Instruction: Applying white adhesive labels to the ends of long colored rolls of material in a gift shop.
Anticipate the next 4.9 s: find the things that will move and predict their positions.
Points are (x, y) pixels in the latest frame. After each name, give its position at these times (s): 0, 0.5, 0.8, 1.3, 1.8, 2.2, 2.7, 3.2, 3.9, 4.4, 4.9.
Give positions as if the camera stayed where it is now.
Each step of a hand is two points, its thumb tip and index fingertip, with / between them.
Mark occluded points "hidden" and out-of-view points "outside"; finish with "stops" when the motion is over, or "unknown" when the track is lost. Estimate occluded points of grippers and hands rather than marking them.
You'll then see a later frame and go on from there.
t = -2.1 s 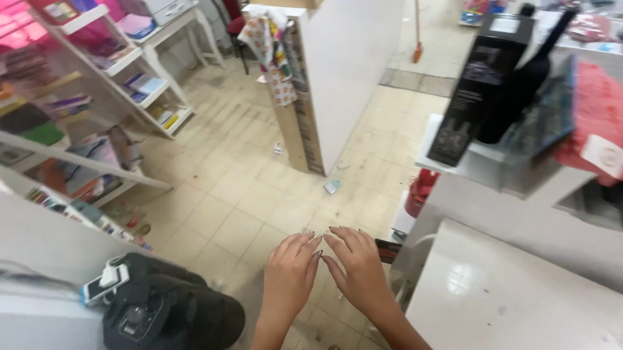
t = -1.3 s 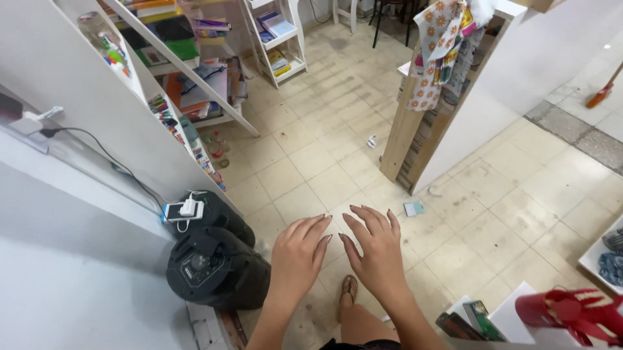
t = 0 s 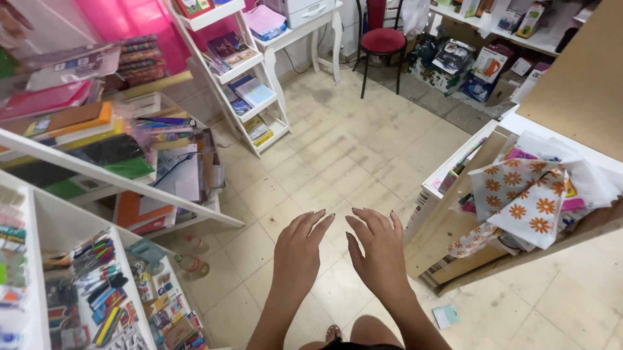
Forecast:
left hand: (305, 241)/(331, 217) (333, 138)/(336, 126) (350, 77)/(351, 66) (376, 39)/(379, 30) outside outside outside outside outside outside outside
right hand: (352, 234)/(346, 220) (353, 137)/(344, 128) (363, 75)/(361, 70) (386, 40)/(385, 37) outside outside outside outside outside outside outside

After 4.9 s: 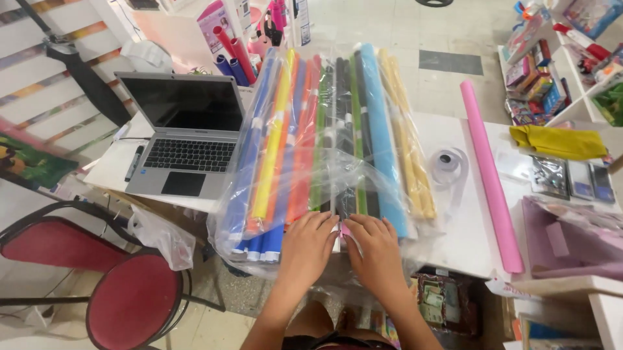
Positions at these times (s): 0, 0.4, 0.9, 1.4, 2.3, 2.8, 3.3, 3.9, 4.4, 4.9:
long black paper roll with white band: (339, 160) (339, 160) (339, 160) (333, 154) (335, 169) (341, 183) (335, 187) (312, 217) (299, 256) (299, 306)
left hand: (333, 232)/(338, 218) (328, 205)/(328, 203) (325, 183)/(325, 172) (324, 190)/(323, 175) (338, 199)/(327, 181) (337, 221)/(344, 196) (318, 236)/(328, 211) (257, 318)/(270, 294) outside outside
right hand: (348, 237)/(344, 224) (336, 206)/(331, 197) (336, 183)/(332, 165) (331, 184)/(328, 174) (350, 206)/(337, 193) (347, 224)/(342, 208) (329, 243)/(322, 225) outside/(233, 331) outside outside

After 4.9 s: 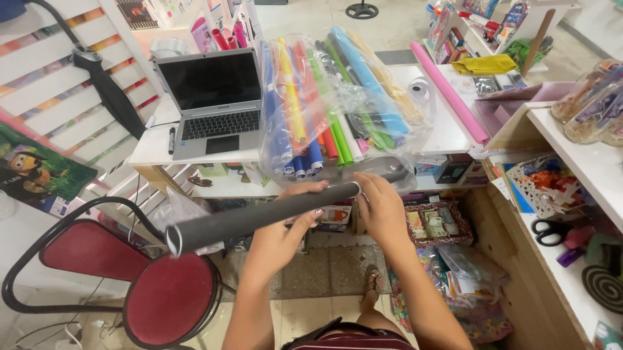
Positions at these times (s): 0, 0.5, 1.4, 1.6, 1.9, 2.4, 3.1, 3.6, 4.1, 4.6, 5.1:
long black paper roll with white band: (349, 190) (348, 199) (353, 189) (351, 186) (351, 182) (365, 155) (402, 97) (399, 80) (387, 78) (382, 85) (382, 86)
left hand: (320, 208)/(323, 189) (349, 204)/(346, 178) (356, 196)/(363, 181) (355, 191)/(361, 177) (355, 195)/(353, 175) (370, 170)/(364, 151) (417, 99)/(405, 93) (413, 83)/(400, 77) (396, 78)/(394, 72) (392, 89)/(394, 81) (405, 83)/(406, 79)
right hand: (359, 192)/(354, 175) (345, 209)/(345, 189) (358, 204)/(351, 187) (349, 210)/(352, 187) (358, 202)/(347, 187) (365, 184)/(358, 170) (413, 121)/(415, 103) (412, 99)/(413, 86) (393, 93)/(397, 89) (394, 92)/(395, 84) (408, 86)/(406, 76)

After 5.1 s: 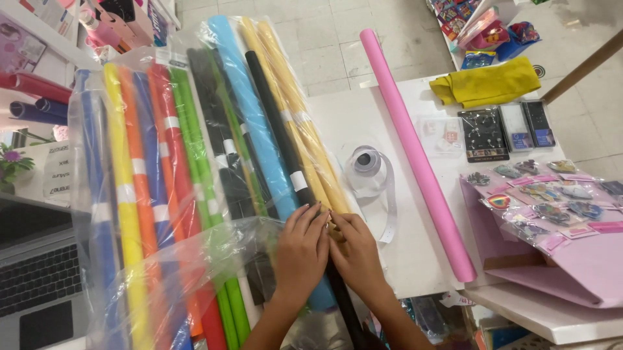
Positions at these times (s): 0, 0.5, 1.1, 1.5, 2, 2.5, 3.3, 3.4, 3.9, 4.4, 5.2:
left hand: (325, 228)/(327, 212) (391, 226)/(395, 213) (395, 219)/(404, 205) (396, 207)/(403, 203) (397, 202)/(390, 191) (414, 220)/(398, 202) (407, 231)/(407, 228) (411, 238)/(408, 233) (398, 223)/(396, 223) (393, 217)/(398, 219) (368, 203)/(369, 188)
right hand: (329, 234)/(327, 209) (392, 223)/(394, 209) (394, 215)/(401, 199) (408, 204)/(406, 200) (409, 216)/(409, 208) (399, 240)/(407, 222) (394, 245)/(394, 232) (412, 236)/(410, 222) (406, 230)/(423, 211) (398, 231)/(405, 222) (375, 214)/(391, 189)

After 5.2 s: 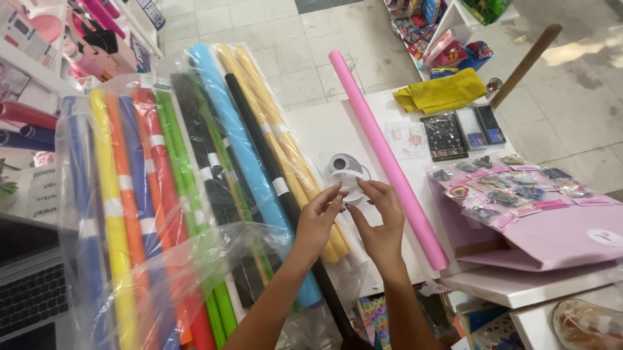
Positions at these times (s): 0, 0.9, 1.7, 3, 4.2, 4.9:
long black paper roll with white band: (280, 186) (281, 187) (275, 181) (352, 249) (343, 273) (325, 291)
left hand: (341, 196)/(342, 184) (280, 218)/(269, 197) (268, 219)/(252, 186) (335, 327)/(333, 255) (328, 319)/(334, 276) (317, 327)/(321, 284)
right hand: (347, 204)/(358, 179) (289, 220)/(293, 183) (278, 225)/(298, 193) (368, 324)/(358, 321) (342, 330)/(364, 294) outside/(341, 322)

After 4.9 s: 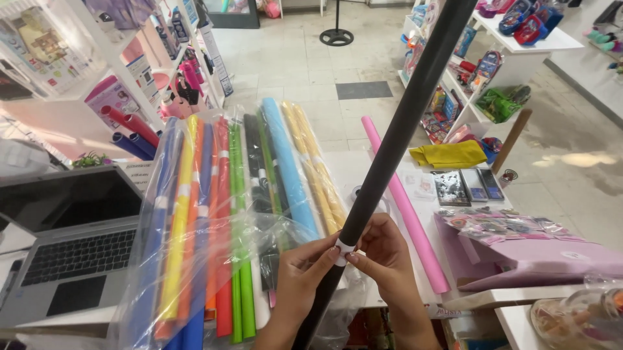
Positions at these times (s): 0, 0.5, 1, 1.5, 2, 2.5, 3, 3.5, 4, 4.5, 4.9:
long black paper roll with white band: (343, 252) (290, 286) outside outside hidden hidden hidden hidden hidden hidden hidden
left hand: (338, 249)/(344, 231) (285, 286)/(286, 263) outside outside unknown
right hand: (345, 253)/(357, 233) (293, 287)/(299, 268) outside outside unknown

